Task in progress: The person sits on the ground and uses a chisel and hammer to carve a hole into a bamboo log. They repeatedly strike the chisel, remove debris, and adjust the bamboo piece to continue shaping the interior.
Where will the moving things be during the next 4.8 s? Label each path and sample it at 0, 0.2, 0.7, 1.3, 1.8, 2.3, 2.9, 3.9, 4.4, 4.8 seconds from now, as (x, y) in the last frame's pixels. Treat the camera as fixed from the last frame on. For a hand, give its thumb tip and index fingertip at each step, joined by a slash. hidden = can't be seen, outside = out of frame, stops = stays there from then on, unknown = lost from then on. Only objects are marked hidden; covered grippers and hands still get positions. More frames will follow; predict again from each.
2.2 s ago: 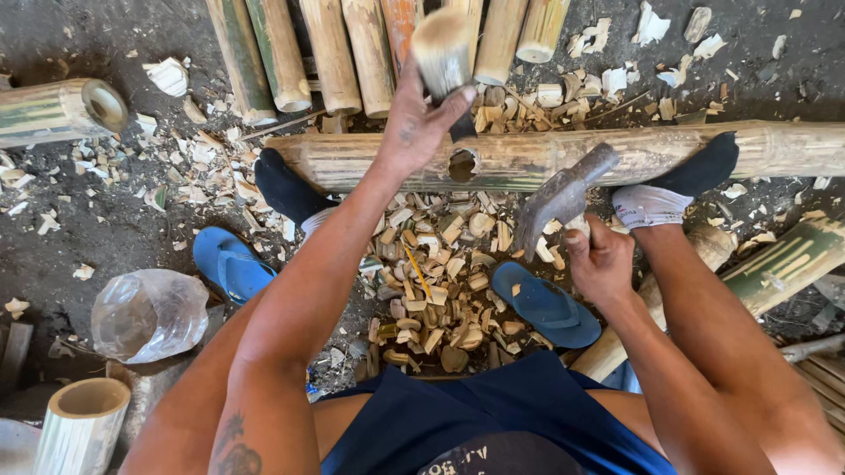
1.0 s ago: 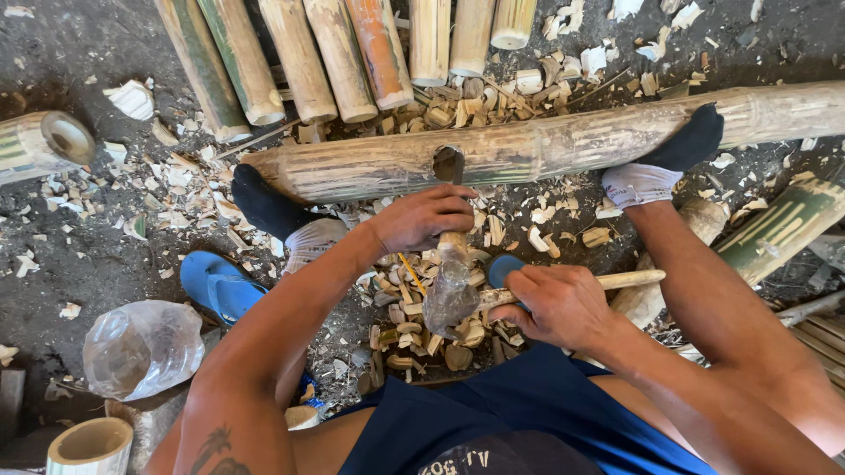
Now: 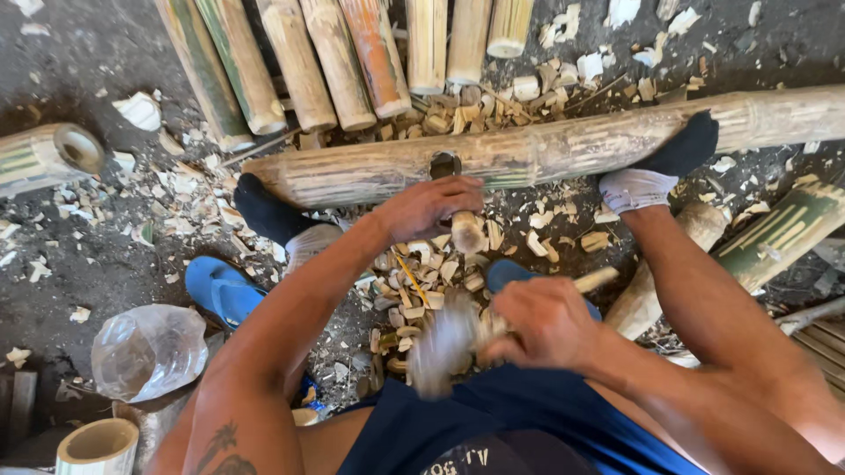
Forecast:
wooden-handled chisel: (462, 215) (450, 189) (448, 216) (447, 197) (443, 199) (464, 216) (464, 194) (465, 219) (445, 214) (442, 213)
claw hammer: (475, 332) (487, 247) (463, 323) (475, 259) (447, 323) (485, 279) (504, 255) (505, 282) (494, 299) (477, 318)
left hand: (456, 238)/(479, 210) (451, 221)/(487, 203) (445, 229)/(459, 215) (459, 229)/(469, 194) (450, 223)/(459, 187) (463, 244)/(484, 231) (477, 215)/(494, 212) (458, 238)/(491, 228) (446, 220)/(464, 213) (446, 211)/(465, 207)
right hand: (485, 338)/(510, 303) (490, 272)/(519, 268) (468, 340)/(500, 314) (477, 283)/(516, 276) (465, 330)/(500, 301) (489, 302)/(518, 293) (506, 275)/(537, 279) (507, 296)/(521, 287) (494, 318)/(517, 300) (476, 313)/(510, 298)

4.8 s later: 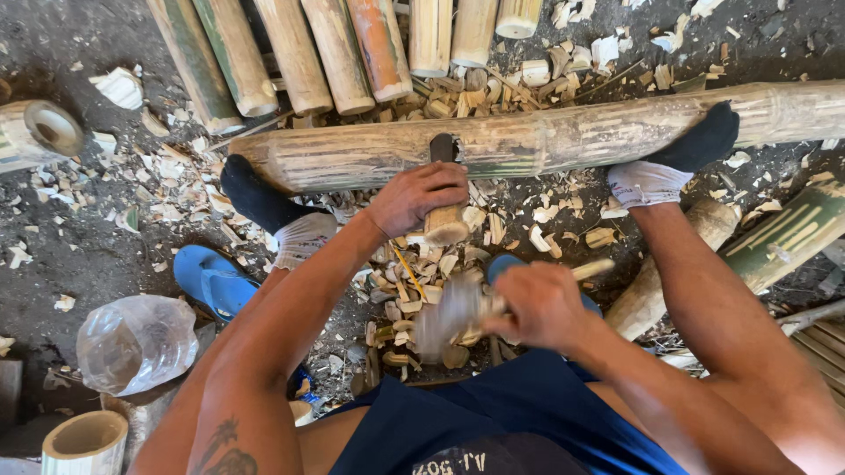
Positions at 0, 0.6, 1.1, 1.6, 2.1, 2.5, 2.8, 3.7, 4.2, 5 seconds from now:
wooden-handled chisel: (445, 201) (461, 194) (445, 169) (448, 193) (443, 186) (445, 156) (441, 176) (439, 233) (430, 231) (430, 231)
claw hammer: (478, 309) (475, 230) (491, 251) (483, 273) (456, 273) (474, 230) (493, 237) (503, 250) hidden hidden
green-streaked bamboo tube: (236, 55) (236, 55) (236, 55) (236, 55) (236, 55) (236, 55) (236, 55) (236, 55) (176, 36) (174, 84)
left hand: (448, 199)/(468, 195) (455, 207)/(469, 181) (449, 201)/(469, 190) (437, 205)/(465, 197) (438, 191)/(468, 180) (444, 199)/(459, 186) (443, 194)/(457, 161) (447, 227)/(429, 202) (213, 92)/(199, 79) (257, 169)/(274, 157)
right hand: (477, 304)/(512, 289) (471, 254)/(503, 250) (492, 268)/(514, 260) (485, 295)/(509, 281) (459, 296)/(492, 278) (475, 246)/(508, 244) (494, 258)/(527, 252) (495, 240)/(503, 240) (264, 151)/(273, 148) (258, 72)/(250, 111)

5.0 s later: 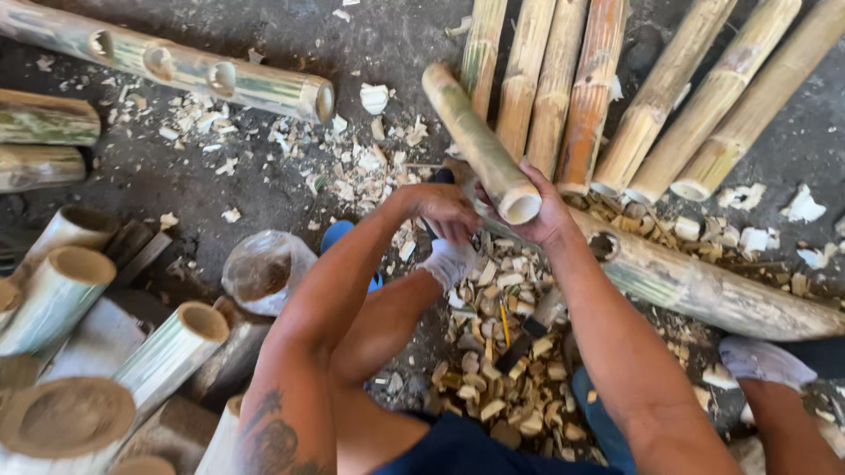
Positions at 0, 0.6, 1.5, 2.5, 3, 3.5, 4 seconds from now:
claw hammer: hidden (617, 375) outside outside (787, 361) (600, 370) (600, 370)
green-streaked bamboo tube: (481, 142) (651, 213) (786, 231) (759, 231) (760, 257) (763, 321) (730, 350)
left hand: (471, 218)/(477, 214) (686, 188)/(643, 140) (788, 289)/(775, 196) (745, 295)/(749, 232) (760, 331)/(747, 215) (788, 376)/(773, 277) (822, 431)/(840, 344)
right hand: (530, 158)/(489, 176) (629, 333)/(626, 329) outside outside (764, 360)/(775, 337) (764, 335)/(719, 298) (834, 328)/(758, 311)

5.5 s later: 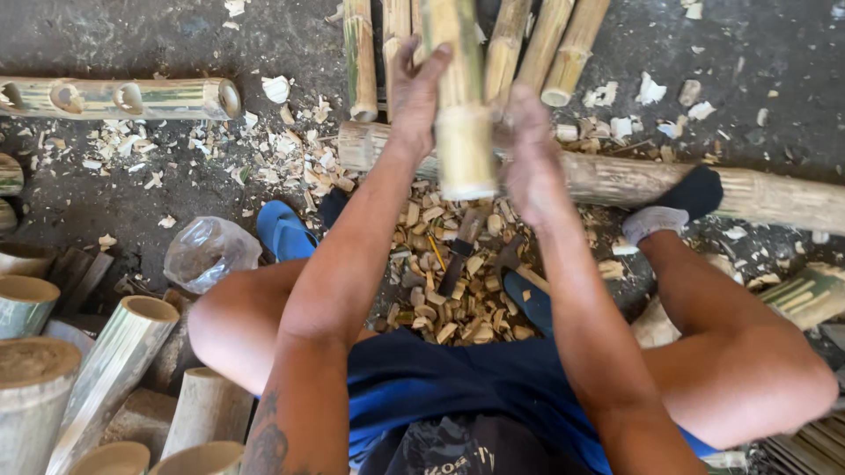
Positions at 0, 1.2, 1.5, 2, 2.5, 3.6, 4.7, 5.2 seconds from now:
long bamboo log with a hole: (581, 177) (567, 180) (590, 186) (519, 191) (480, 180) (569, 191) stops
green-streaked bamboo tube: (457, 86) (342, 71) stops
green and tan bamboo tube: (360, 59) (360, 59) (360, 59) (360, 59) (360, 59) (422, 101) (539, 97) (538, 99)
yellow pencil: (436, 252) (436, 252) (436, 252) (436, 252) (436, 252) (436, 252) (556, 211) (511, 207)
left hand: (451, 54)/(421, 44) (478, 155)/(486, 126) (505, 163)/(511, 144) (434, 176)/(442, 147) (407, 156)/(407, 136) (415, 66)/(395, 87) (552, 138)/(519, 51) (542, 155)/(520, 75)
right hand: (517, 127)/(510, 97) (492, 172)/(513, 126) (521, 207)/(536, 148) (458, 207)/(461, 152) (462, 190)/(478, 145) (501, 187)/(491, 166) (553, 210)/(550, 203) (496, 203)/(503, 172)

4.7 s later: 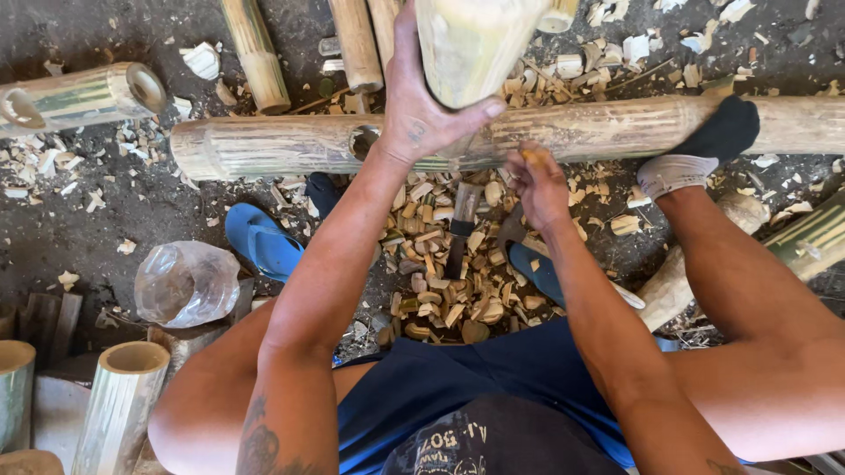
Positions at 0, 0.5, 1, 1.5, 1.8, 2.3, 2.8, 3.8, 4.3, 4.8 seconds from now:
green and tan bamboo tube: (473, 53) (471, 57) (484, 53) (503, 56) (468, 64) (455, 51) (489, 46) (502, 52) (487, 58) (504, 66)
yellow pencil: (531, 157) (481, 160) (478, 168) (485, 169) (486, 172) (490, 149) (486, 163) (483, 170) (486, 165) (442, 195)
left hand: (501, 102)/outside (489, 134)/(444, 21) (492, 144)/(450, 16) (500, 143)/(453, 22) (502, 150)/(465, 50) (502, 133)/(480, 76) (507, 124)/(470, 42) (505, 130)/(454, 5) (503, 131)/(458, 15) (506, 139)/(460, 12)
right hand: (527, 157)/(522, 148) (462, 160)/(463, 122) (465, 146)/(468, 117) (477, 148)/(473, 130) (476, 147)/(478, 121) (478, 153)/(482, 117) (475, 144)/(473, 121) (475, 146)/(476, 122) (478, 146)/(480, 124) (452, 223)/(444, 196)

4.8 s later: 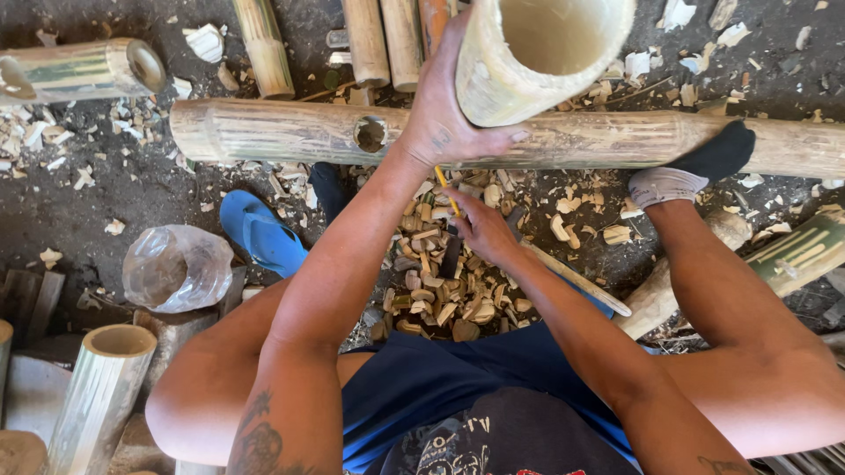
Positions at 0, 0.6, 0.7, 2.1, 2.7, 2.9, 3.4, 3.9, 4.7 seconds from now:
green and tan bamboo tube: (531, 61) (531, 70) (534, 71) outside outside (444, 10) (475, 44) (327, 19) (298, 53)
yellow pencil: (446, 190) (440, 186) (445, 184) (414, 86) (470, 95) (489, 98) (445, 239) (421, 256) (421, 256)
left hand: (523, 135)/(488, 4) (519, 146)/(486, 15) (519, 146)/(487, 17) (523, 78)/outside (472, 45)/outside (479, 52)/outside (485, 118)/(452, 64) (350, 25)/(318, 41) (442, 212)/(439, 204)
right hand: (454, 218)/(447, 191) (431, 182)/(434, 173) (436, 179)/(441, 174) (407, 85)/(406, 80) (460, 87)/(464, 87) (475, 95)/(480, 114) (434, 230)/(450, 235) (397, 173)/(397, 168) (493, 220)/(498, 216)

